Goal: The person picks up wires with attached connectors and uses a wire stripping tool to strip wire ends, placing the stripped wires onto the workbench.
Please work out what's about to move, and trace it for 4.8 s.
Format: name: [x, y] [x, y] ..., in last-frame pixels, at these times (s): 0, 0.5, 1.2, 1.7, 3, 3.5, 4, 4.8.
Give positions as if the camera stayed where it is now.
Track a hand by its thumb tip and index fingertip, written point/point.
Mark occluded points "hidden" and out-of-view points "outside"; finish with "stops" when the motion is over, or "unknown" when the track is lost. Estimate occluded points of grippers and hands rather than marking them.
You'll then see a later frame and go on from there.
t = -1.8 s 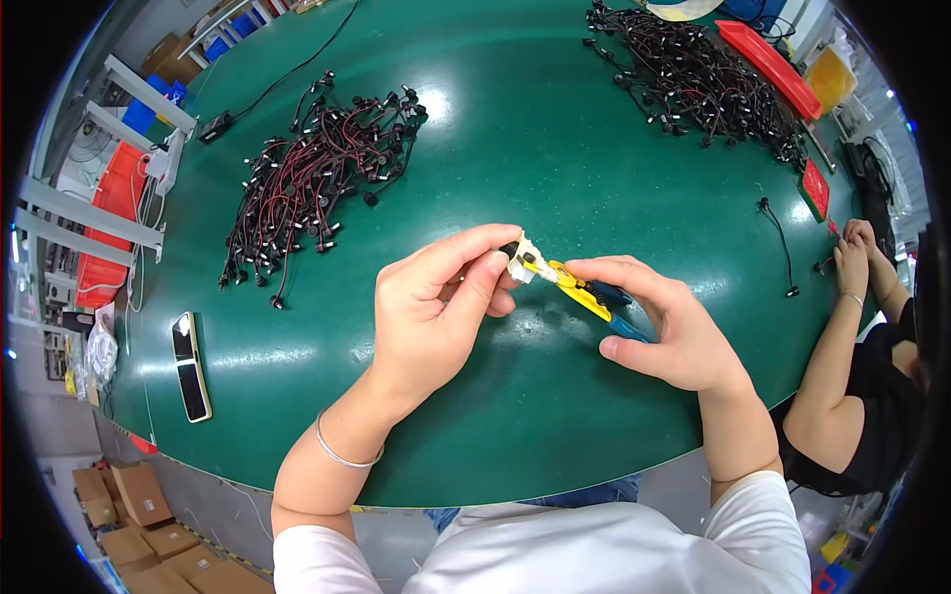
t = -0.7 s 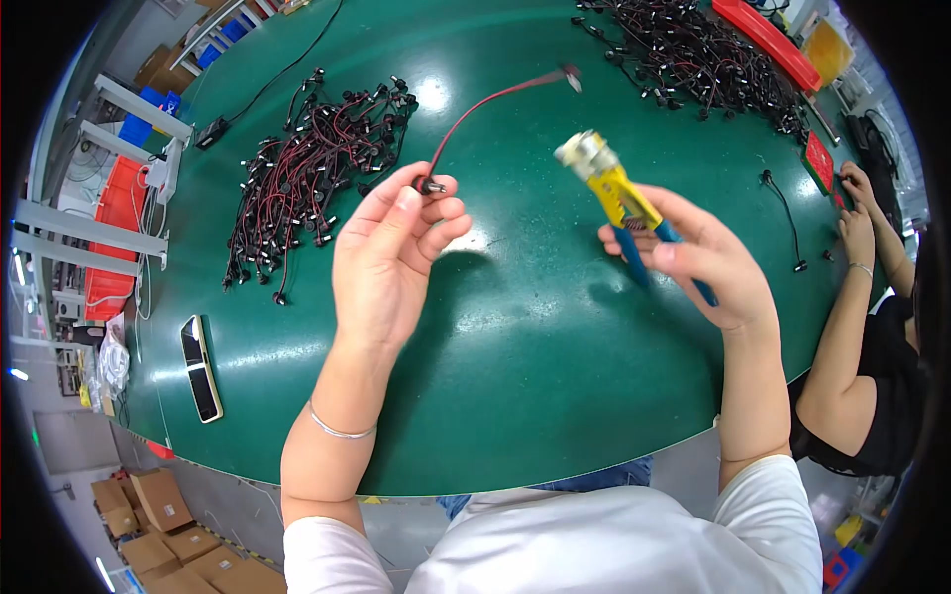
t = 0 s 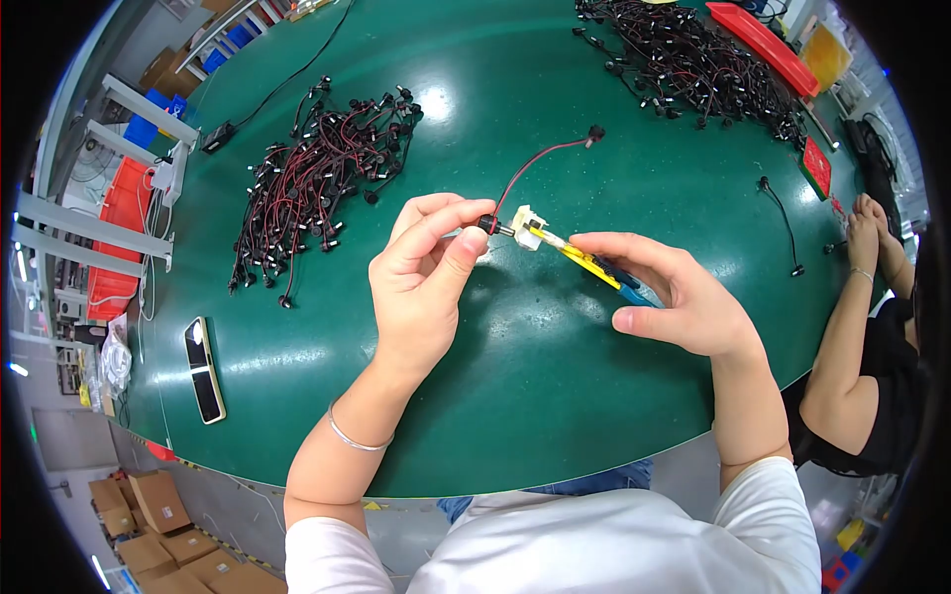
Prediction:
yellow and blue wire stripping pliers: [585, 261] [585, 272] [582, 280] [572, 295] [551, 324] stops
red-black wire with connectors: [532, 160] [551, 169] [561, 182] [435, 119] hidden hidden hidden hidden
left hand: [482, 234]/[486, 201] [497, 251]/[506, 217] [500, 258]/[509, 222] [386, 194]/[387, 164] [388, 236]/[379, 218] [387, 234]/[377, 217] unknown
right hand: [612, 327]/[580, 240] [615, 334]/[576, 249] [611, 340]/[573, 261] [602, 348]/[568, 271] [579, 362]/[555, 297] [575, 364]/[554, 298] [575, 365]/[555, 299] [581, 346]/[570, 281]

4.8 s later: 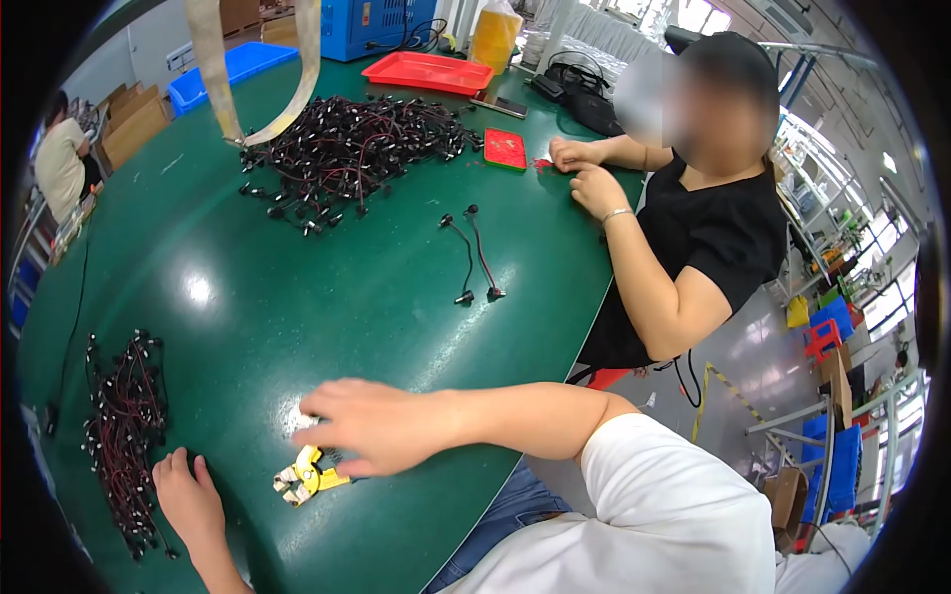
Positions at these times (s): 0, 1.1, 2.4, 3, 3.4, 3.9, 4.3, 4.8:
yellow and blue wire stripping pliers: [321, 475] [321, 475] [321, 475] [321, 475] [321, 475] [369, 567] [254, 436] [275, 437]
red-black wire with connectors: [470, 254] [358, 345] [298, 401] [298, 401] [286, 382] [247, 475] [197, 519] [192, 520]
red-black wire with connectors: [480, 252] [322, 292] [309, 341] stops
left hand: [193, 461]/[180, 451] [201, 463]/[191, 467] [202, 462]/[190, 466] [195, 446]/[184, 438] [290, 394]/[274, 384] [200, 416]/[197, 402] [122, 444]/[123, 417] [160, 455]/[161, 436]
right hand: [351, 472]/[304, 435] [346, 306]/[338, 287] [371, 503]/[301, 474] [384, 522]/[321, 497] [368, 521]/[322, 501] [390, 551]/[338, 536] [306, 484]/[278, 451] [317, 487]/[262, 423]

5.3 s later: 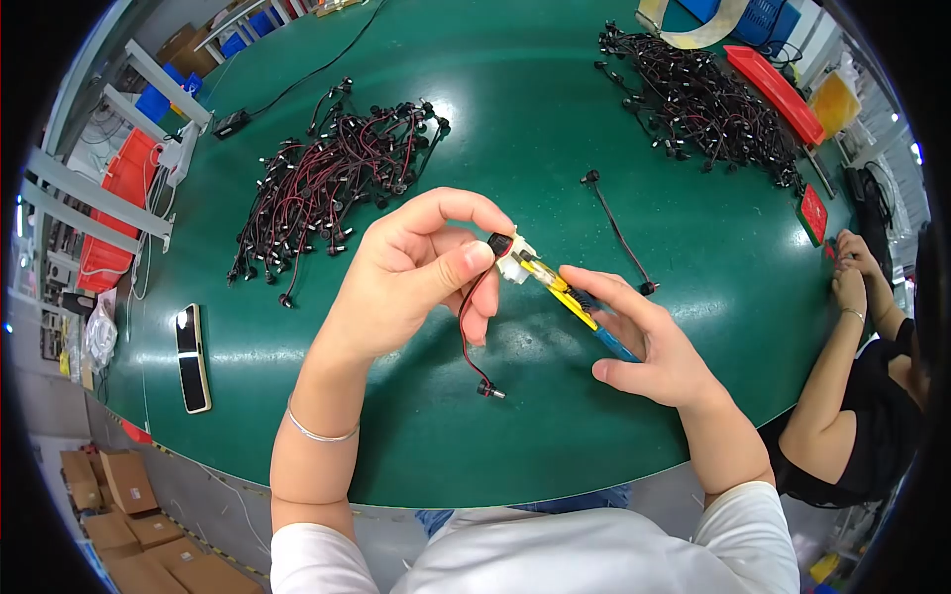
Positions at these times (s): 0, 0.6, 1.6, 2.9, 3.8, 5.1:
yellow and blue wire stripping pliers: [566, 296] [564, 293] [611, 228] [570, 292] [685, 193] [589, 267]
red-black wire with connectors: [461, 318] [468, 314] [512, 110] [539, 190] hidden hidden
red-black wire with connectors: [618, 232] [618, 232] [618, 232] [618, 232] [589, 249] [496, 265]
left hand: [485, 245]/[504, 228] [493, 245]/[511, 227] [459, 206]/[478, 179] [496, 249]/[508, 224] [583, 184]/[579, 167] [521, 216]/[541, 194]
right hand: [604, 374]/[566, 273] [612, 367]/[572, 269] [644, 324]/[615, 236] [617, 363]/[577, 277] [684, 251]/[672, 210] [632, 345]/[597, 250]

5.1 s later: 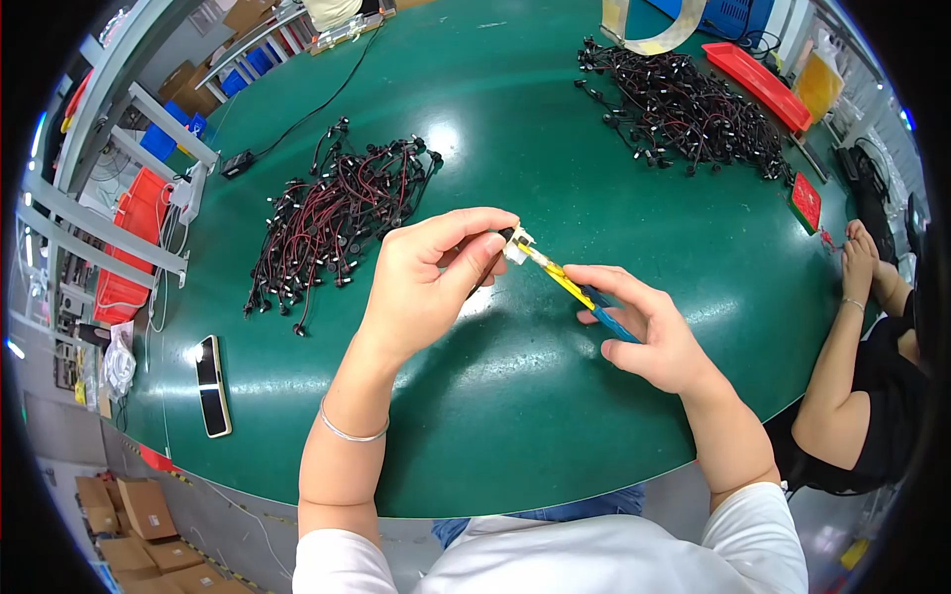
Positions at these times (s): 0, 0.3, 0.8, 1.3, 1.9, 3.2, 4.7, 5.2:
yellow and blue wire stripping pliers: [565, 281] [636, 207] [648, 199] [569, 275] [557, 317] [568, 290] [539, 325] [533, 321]
red-black wire with connectors: [478, 285] [545, 202] [555, 186] [511, 142] [497, 168] [563, 190] hidden hidden
red-black wire with connectors: hidden hidden hidden hidden [755, 265] [755, 265] [479, 232] [442, 277]
left hand: [495, 240]/[513, 219] [490, 228]/[516, 228] [474, 229]/[500, 229] [469, 209]/[478, 188] [431, 198]/[436, 178] [496, 248]/[509, 226] [521, 253]/[521, 219] [460, 229]/[466, 196]
right hand: [614, 350]/[572, 264] [653, 292]/[634, 210] [664, 278]/[650, 201] [612, 350]/[572, 264] [618, 375]/[563, 306] [610, 354]/[572, 284] [571, 341]/[561, 330] [538, 367]/[520, 314]

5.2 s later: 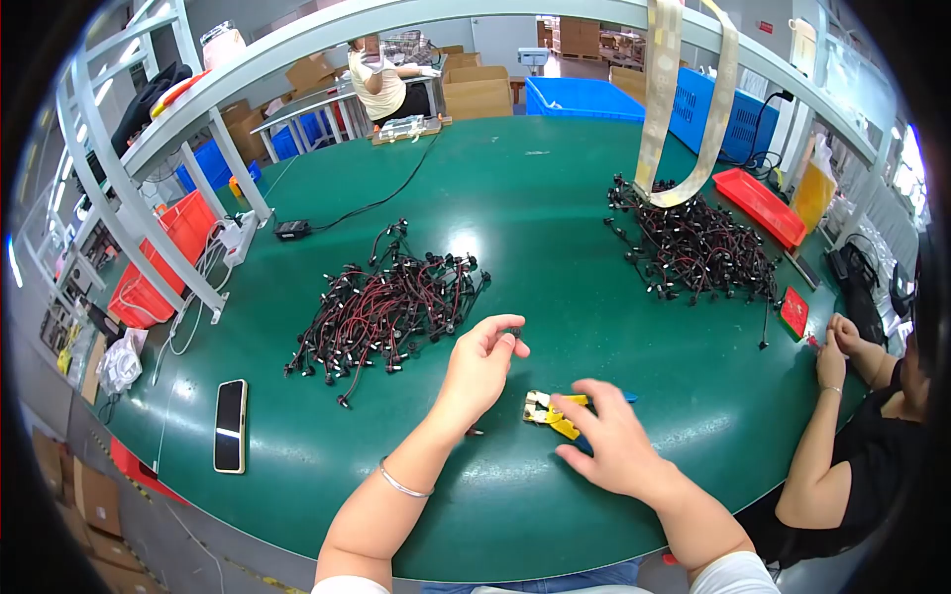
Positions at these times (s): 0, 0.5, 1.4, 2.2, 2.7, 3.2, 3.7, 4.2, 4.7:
yellow and blue wire stripping pliers: [563, 417] [566, 414] [568, 392] [583, 381] [583, 387] [584, 389] [587, 396] [654, 335] [637, 343]
red-black wire with connectors: [496, 377] [494, 379] [490, 382] [510, 401] [510, 402] [513, 407] [525, 419] [598, 319] [580, 281]
right hand: [562, 454]/[555, 410] [588, 455]/[593, 391] [592, 443]/[579, 394] [601, 438]/[583, 366] [594, 447]/[581, 369] [600, 446]/[582, 369] [599, 441]/[579, 373] [652, 382]/[649, 325] [638, 392]/[629, 336]

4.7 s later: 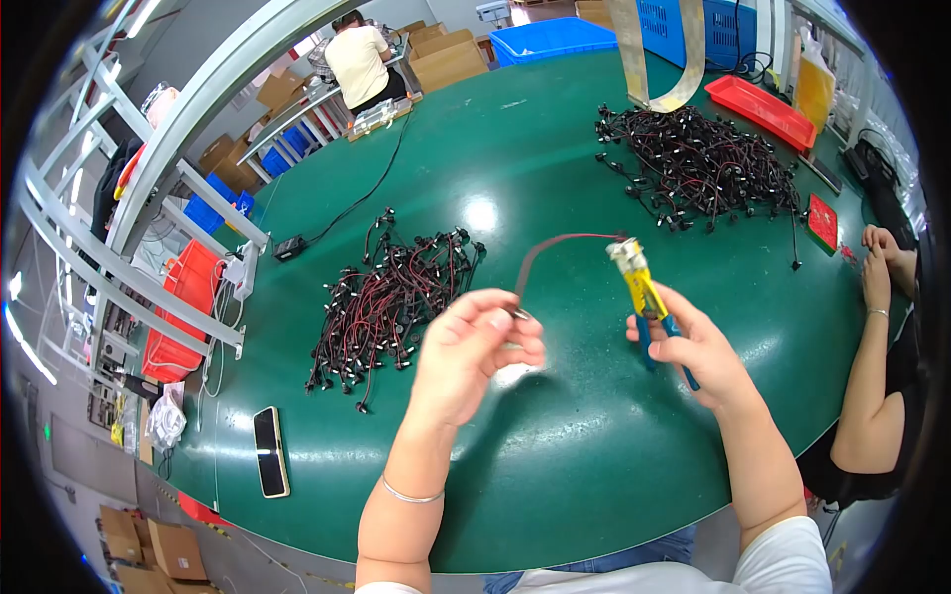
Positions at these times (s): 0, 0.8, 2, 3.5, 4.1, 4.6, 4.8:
yellow and blue wire stripping pliers: [645, 296] [604, 357] [597, 359] [577, 411] stops
red-black wire with connectors: [548, 242] [555, 266] [562, 286] hidden hidden hidden hidden
red-black wire with connectors: hidden [802, 327] [802, 327] [802, 327] [777, 319] [520, 361] [484, 358]
left hand: [499, 310]/[514, 297] [537, 332]/[544, 309] [528, 338]/[534, 318] [480, 350]/[460, 318] [517, 329]/[499, 288] [494, 309]/[487, 279] [465, 302]/[462, 276]
right hand: [655, 353]/[637, 286] [630, 404]/[592, 337] [620, 409]/[591, 349] [611, 406]/[601, 367] [759, 338]/[761, 305] [576, 435]/[559, 385] [609, 434]/[595, 372]

